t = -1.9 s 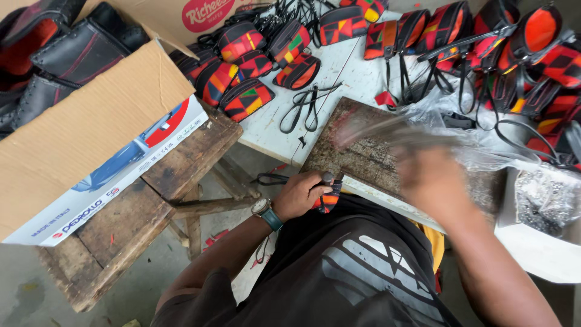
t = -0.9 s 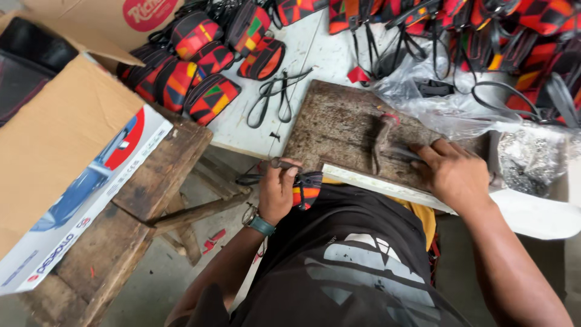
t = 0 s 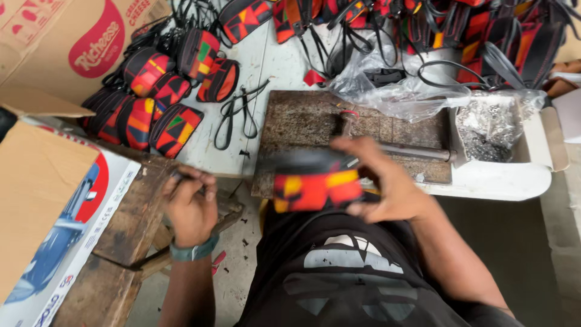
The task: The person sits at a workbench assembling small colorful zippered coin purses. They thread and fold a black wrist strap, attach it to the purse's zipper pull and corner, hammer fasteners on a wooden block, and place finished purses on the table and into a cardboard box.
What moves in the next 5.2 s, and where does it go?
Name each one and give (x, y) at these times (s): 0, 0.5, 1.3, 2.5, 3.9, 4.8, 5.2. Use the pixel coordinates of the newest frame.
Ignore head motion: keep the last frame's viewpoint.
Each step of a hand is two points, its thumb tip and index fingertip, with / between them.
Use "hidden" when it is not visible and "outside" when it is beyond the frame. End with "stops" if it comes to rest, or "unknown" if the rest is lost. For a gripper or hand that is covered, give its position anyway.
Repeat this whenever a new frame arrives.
metal rivet punch: (189, 179) (295, 159) (295, 171) (295, 134) (275, 77) stops
colorful zippered coin purse: (316, 184) (328, 128) (343, 154) (451, 53) stops
black wrist strap: (244, 97) (244, 97) (244, 97) (244, 97) (252, 87) (332, 135) (337, 141)
small black leather tab: hidden hidden hidden hidden (377, 78) (365, 109) (359, 121)
left hand: (204, 181)/(203, 180) (299, 137)/(299, 134) (310, 163)/(308, 159) (304, 138)/(295, 124) (258, 55)/(256, 57) (331, 113)/(341, 102) (339, 123)/(345, 112)
right hand: (346, 212)/(332, 144) (368, 165)/(378, 109) (380, 189)/(383, 153) (422, 79)/(432, 74) (392, 76)/(388, 72) (367, 119)/(373, 105) (358, 130)/(363, 121)

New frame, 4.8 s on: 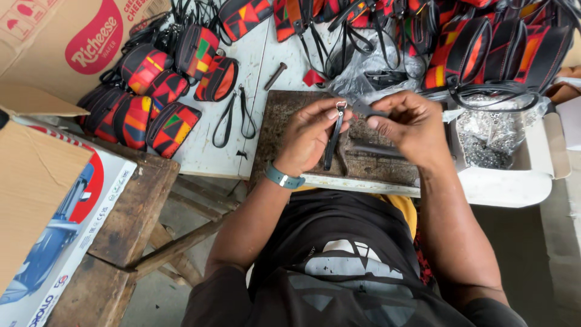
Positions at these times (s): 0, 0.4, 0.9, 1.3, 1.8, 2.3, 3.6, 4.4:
black wrist strap: (333, 138) (338, 144) (333, 145) (336, 148) (341, 162) (341, 170) (347, 163) (350, 188)
small black leather tab: (368, 111) (362, 124) (356, 126) (360, 136) (360, 147) (359, 147) (366, 147) (376, 151)
left hand: (333, 115)/(343, 103) (340, 125)/(347, 114) (334, 124)/(337, 114) (337, 126)/(340, 117) (347, 149)/(354, 138) (350, 153)/(352, 140) (352, 155)/(354, 139) (366, 161)/(366, 143)
right hand: (370, 121)/(376, 108) (360, 133)/(365, 124) (359, 126)/(369, 112) (350, 143)/(357, 130) (363, 155)/(368, 147) (359, 146)/(371, 149) (372, 158)/(383, 152) (381, 160)/(397, 156)

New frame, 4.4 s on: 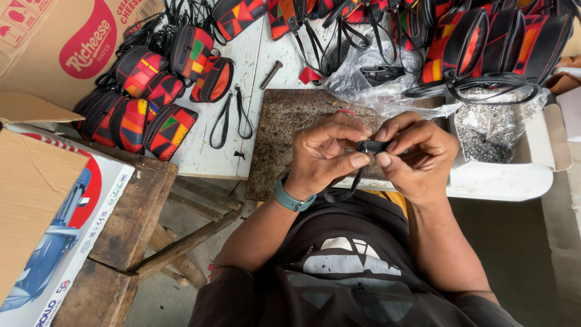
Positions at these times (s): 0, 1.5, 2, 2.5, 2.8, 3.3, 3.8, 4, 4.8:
colorful zippered coin purse: (212, 79) (212, 79) (219, 74) (339, 94) (357, 113) (350, 131) (349, 127) (348, 124) (365, 137)
black wrist strap: (348, 184) (322, 146) (312, 162) (316, 161) (316, 161) hidden hidden hidden hidden
small black leather tab: (373, 146) (324, 123) (328, 125) hidden hidden hidden hidden hidden hidden
left hand: (363, 157)/(363, 139) (274, 103)/(274, 94) (207, 74)/(212, 65) (327, 82)/(324, 63) (320, 94)/(303, 65) (355, 111)/(343, 89) (359, 107)/(353, 93) (351, 101)/(345, 93) (368, 108)/(362, 106)
right hand: (379, 156)/(394, 151) (324, 129)/(326, 120) (329, 129)/(326, 122) (329, 121)/(339, 89) (357, 139)/(366, 123) (493, 110)/(495, 115) (497, 106)/(507, 102) (508, 109)/(519, 109) (385, 134)/(413, 126)

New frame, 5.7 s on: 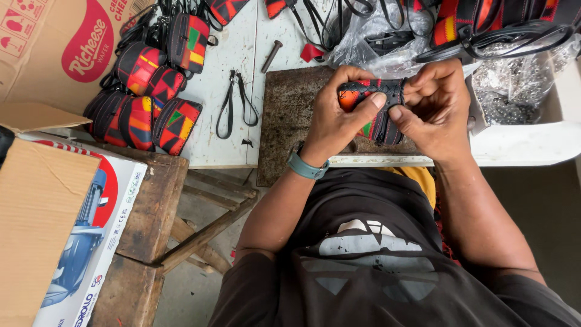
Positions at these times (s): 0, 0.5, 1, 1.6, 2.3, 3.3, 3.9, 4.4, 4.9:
colorful zippered coin purse: (374, 107) (373, 109) (375, 112) (355, 117) (348, 118) (361, 109) (301, 104) (275, 117) (276, 123)
black wrist strap: (322, 144) (322, 144) (322, 144) (322, 144) (322, 144) (322, 144) (322, 144) (323, 141) (397, 98)
small black leather tab: hidden hidden hidden hidden hidden hidden hidden (333, 101) (341, 72)
left hand: (380, 100)/(371, 83) (378, 110)/(369, 89) (382, 108)/(372, 89) (364, 106)/(355, 92) (351, 108)/(345, 92) (374, 100)/(365, 78) (302, 90)/(296, 88) (283, 134)/(280, 127) (291, 140)/(289, 135)
right hand: (395, 110)/(423, 89) (390, 110)/(416, 88) (386, 108)/(406, 92) (514, 63)/(527, 62) (505, 73)/(507, 67) (375, 101)/(400, 88) (335, 58)/(346, 49) (329, 101)/(337, 97) (354, 62)/(351, 50)

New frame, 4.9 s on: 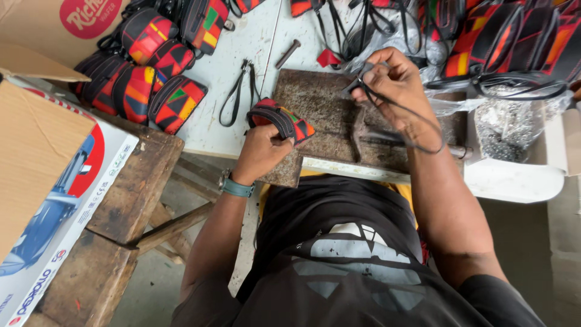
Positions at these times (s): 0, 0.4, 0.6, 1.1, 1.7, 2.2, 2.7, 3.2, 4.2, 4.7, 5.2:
colorful zippered coin purse: (281, 121) (308, 97) (310, 98) (315, 100) (323, 97) (332, 101) (325, 109) (350, 83) (380, 77) (373, 77) (370, 79)
black wrist strap: (404, 118) (387, 134) (397, 133) (402, 126) (352, 171) (334, 164) (333, 165) (358, 151) (406, 195) (422, 197) (417, 199)
small black leather tab: (355, 84) (358, 83) (354, 88) (352, 103) (338, 122) (333, 128) (321, 131) (346, 110) (381, 125) (388, 133) (390, 136)
left hand: (293, 140)/(292, 135) (309, 104)/(315, 95) (307, 104)/(314, 94) (309, 110)/(317, 100) (330, 123)/(330, 118) (333, 121)/(336, 113) (324, 125)/(327, 118) (348, 100)/(347, 100) (385, 118)/(374, 120) (388, 128)/(388, 120) (386, 135)/(395, 121)
right hand: (368, 77)/(368, 65) (376, 82)/(376, 79) (375, 84)/(372, 85) (372, 93)/(373, 88) (345, 123)/(364, 111) (352, 138)/(360, 124) (499, 141)/(503, 142) (498, 132)/(503, 132) (391, 130)/(425, 124) (402, 135)/(438, 129) (400, 132)/(426, 109)

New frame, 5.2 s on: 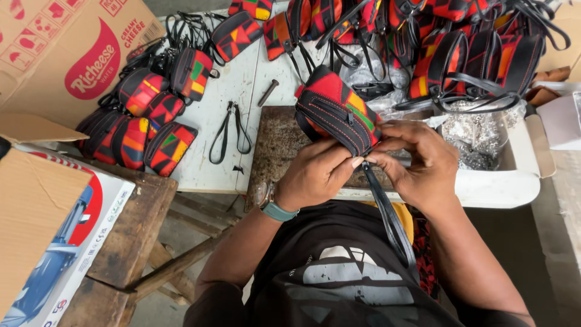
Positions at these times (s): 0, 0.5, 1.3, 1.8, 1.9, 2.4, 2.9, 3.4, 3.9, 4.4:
colorful zippered coin purse: (336, 111) (340, 116) (334, 128) (331, 141) (324, 145) (312, 148) (314, 157) (319, 160) (329, 156) (330, 149)
black wrist strap: (390, 216) (398, 222) (394, 222) (320, 91) (285, 98) (308, 106) (296, 112) (301, 110) (307, 115) (299, 111)
small black leather tab: (361, 159) (364, 163) (365, 171) (323, 140) (318, 134) (314, 133) (312, 140) (309, 146) (320, 140) (319, 136)
left hand: (357, 159)/(362, 146) (361, 160)/(357, 153) (363, 174)/(364, 165) (311, 132)/(320, 136) (299, 133)/(316, 135) (310, 146)/(314, 140) (312, 151)/(312, 147) (307, 154)/(305, 154) (320, 149)/(317, 148) (317, 146)/(317, 145)
right hand: (372, 155)/(390, 132) (372, 158)/(380, 153) (369, 166)/(373, 144) (355, 139)/(356, 117) (342, 155)/(349, 130) (327, 146)/(325, 137) (317, 155)/(325, 141) (388, 139)/(390, 137) (455, 152)/(461, 151) (447, 151)/(452, 150)

